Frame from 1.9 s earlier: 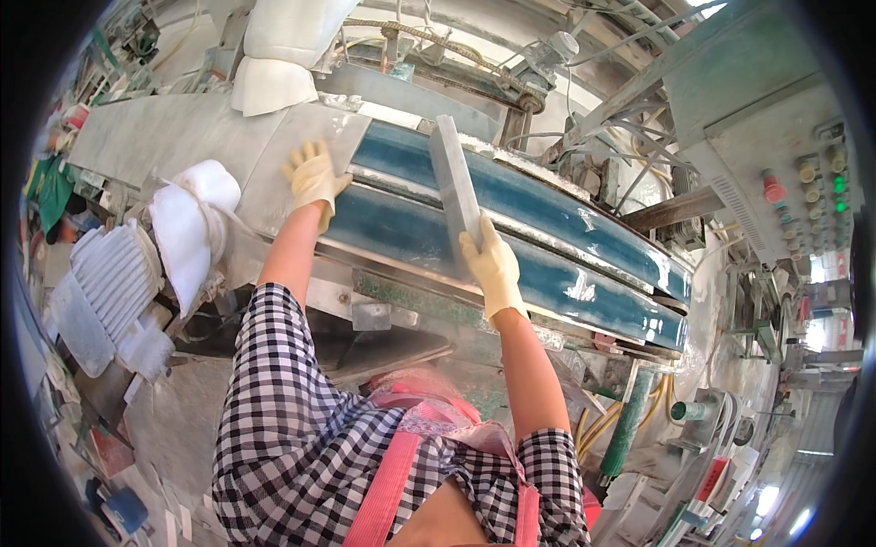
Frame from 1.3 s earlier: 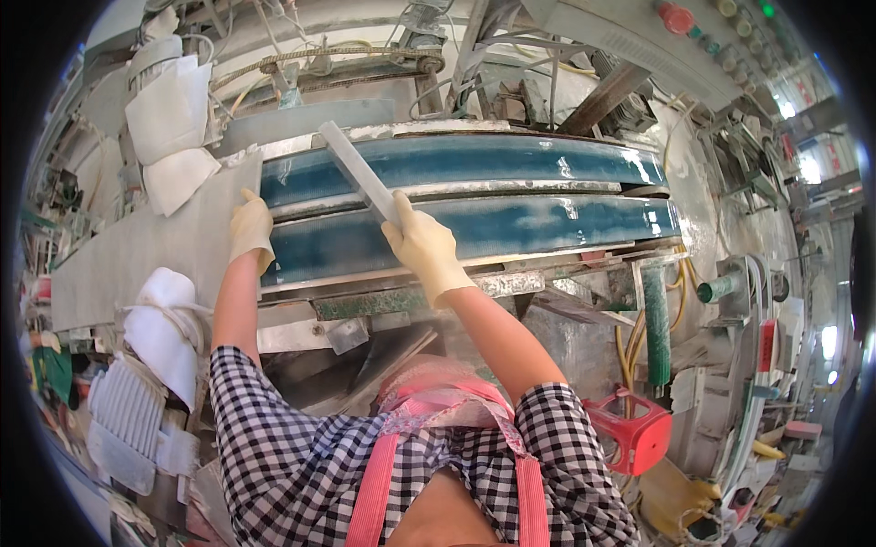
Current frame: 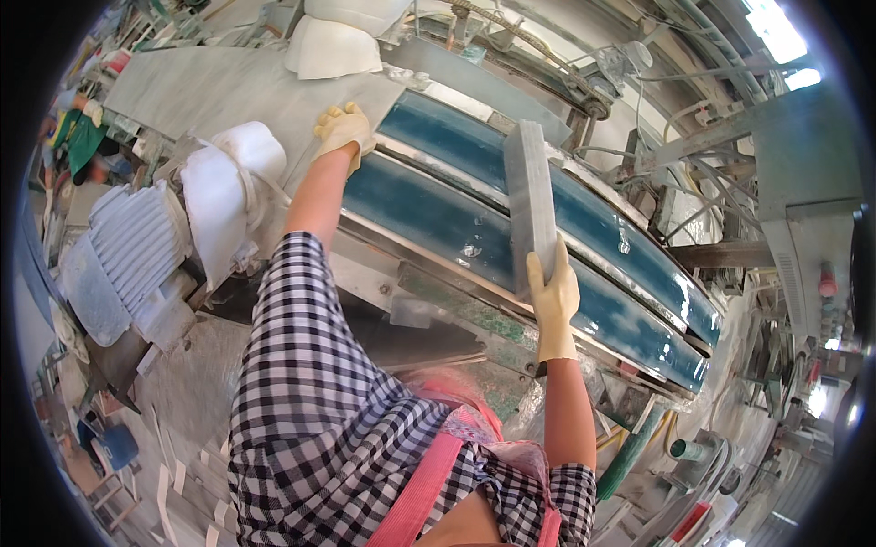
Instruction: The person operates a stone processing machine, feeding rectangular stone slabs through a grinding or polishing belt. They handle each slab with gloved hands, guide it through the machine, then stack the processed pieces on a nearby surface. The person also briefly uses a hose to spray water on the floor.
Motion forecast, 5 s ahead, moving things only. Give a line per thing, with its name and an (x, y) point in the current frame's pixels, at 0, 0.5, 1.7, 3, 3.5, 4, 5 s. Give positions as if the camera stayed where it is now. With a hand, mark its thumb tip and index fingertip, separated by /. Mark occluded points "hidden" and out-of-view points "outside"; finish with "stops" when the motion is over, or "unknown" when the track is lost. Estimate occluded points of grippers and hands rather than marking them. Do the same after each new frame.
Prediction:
bundle of grey stone slabs: (531, 205) (535, 209) (531, 261) (529, 260) (546, 292) outside outside
single grey stone slab: (350, 137) (440, 165) hidden hidden hidden hidden hidden
left hand: (364, 136)/(347, 111) (422, 134)/(426, 135) (483, 242)/(491, 212) (464, 240)/(463, 196) (466, 273)/(497, 237) (492, 511)/(505, 499) outside
right hand: (529, 255)/(561, 233) (535, 251)/(564, 231) (564, 301)/(570, 251) (558, 302)/(585, 275) (578, 348)/(589, 320) outside outside

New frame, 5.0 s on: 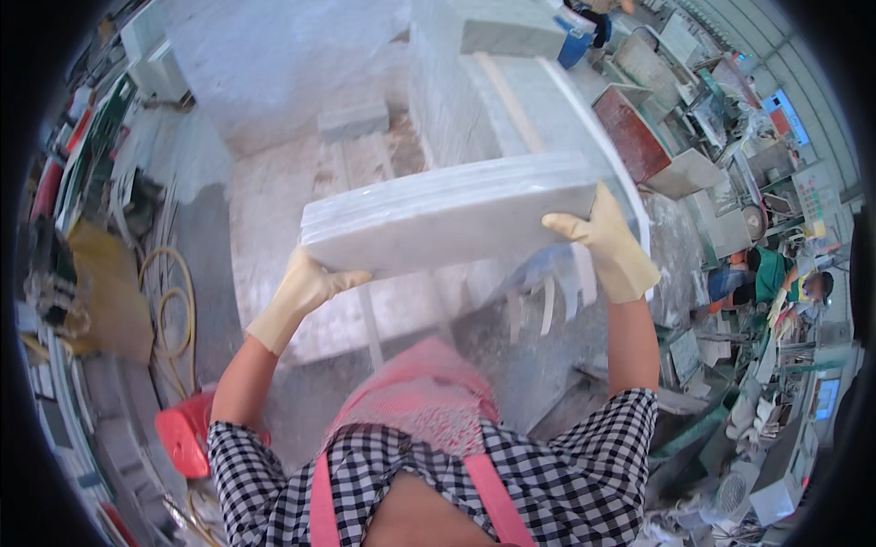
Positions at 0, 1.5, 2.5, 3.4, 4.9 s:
bundle of grey stone slabs: (449, 215) (508, 39) stops
left hand: (367, 282)/(344, 229) (458, 70)/(446, 48) (459, 55)/(455, 12) (316, 472)/(321, 471) (401, 33)/(403, 45)
right hand: (541, 216)/(550, 166) (525, 30)/(526, 19) (501, 79)/(500, 57) (331, 284)/(322, 277) (478, 145)/(469, 127)

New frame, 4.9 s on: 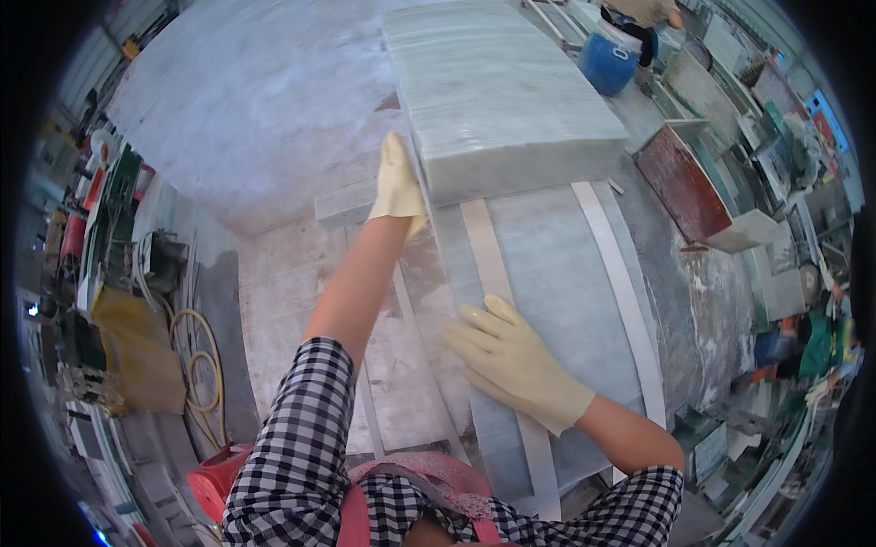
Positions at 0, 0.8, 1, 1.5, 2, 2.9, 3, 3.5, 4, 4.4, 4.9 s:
left hand: (386, 133)/(400, 135) (394, 229)/(401, 219) (335, 388)/(334, 378) (341, 513)/(346, 512) outside/(378, 546) outside outside outside outside outside outside
right hand: (474, 364)/(463, 343) (458, 366)/(453, 351) (471, 365)/(453, 337) (487, 272)/(468, 247) (366, 469)/(362, 468) (285, 436)/(292, 432) (278, 434)/(285, 429) (243, 479)/(249, 472) (226, 519)/(230, 514) outside/(226, 546) outside

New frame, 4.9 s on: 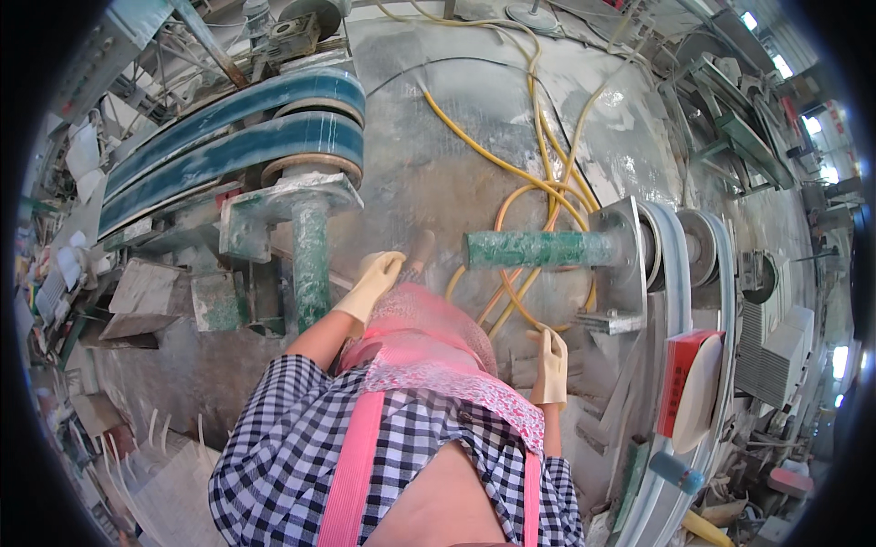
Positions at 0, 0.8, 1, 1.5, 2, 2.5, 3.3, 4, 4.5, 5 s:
yellow water hose: (500, 164) (500, 164) (500, 164) (500, 164) (500, 164) (500, 164) (477, 157) (471, 48) (469, 46) (465, 9)
left hand: (399, 261)/(401, 260) (445, 138)/(443, 144) (447, 137)/(446, 144) (451, 126)/(450, 132) (438, 84)/(439, 93) (453, 90)/(457, 95) (440, 91)/(447, 94) (429, 22)/(435, 27) (390, 89)/(391, 92) (396, 66)/(397, 71)
right hand: (547, 334)/(540, 327) (541, 260)/(549, 249) (546, 261)/(556, 252) (550, 217)/(558, 217) (552, 166)/(555, 175) (516, 108)/(518, 118) (475, 150)/(478, 149) (478, 42)/(482, 48) (476, 39)/(481, 49) (469, 8)/(472, 16)

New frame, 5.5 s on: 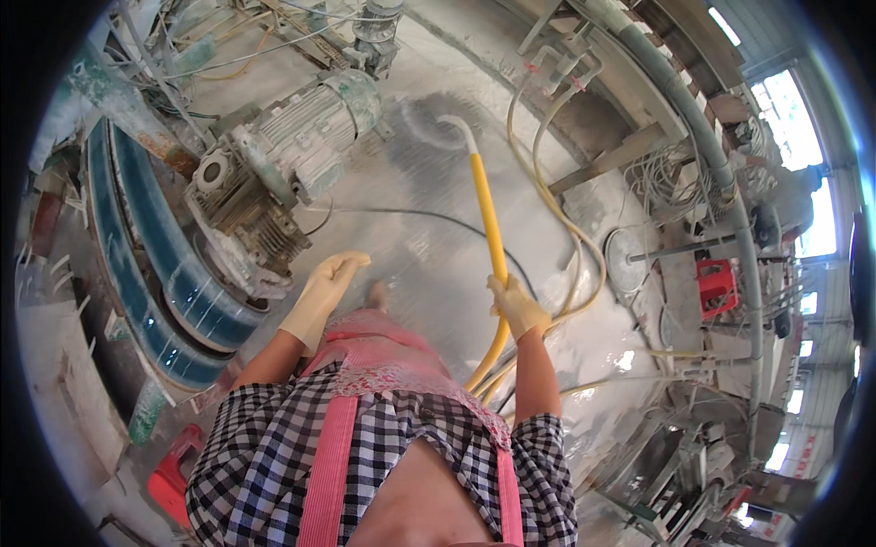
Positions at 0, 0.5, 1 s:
yellow water hose: (498, 264) (504, 215) (511, 147)
left hand: (353, 262)/(362, 259) (384, 203)/(394, 204) (390, 158)/(398, 158)
right hand: (494, 277)/(496, 284) (497, 228)/(500, 236) (504, 158)/(506, 170)

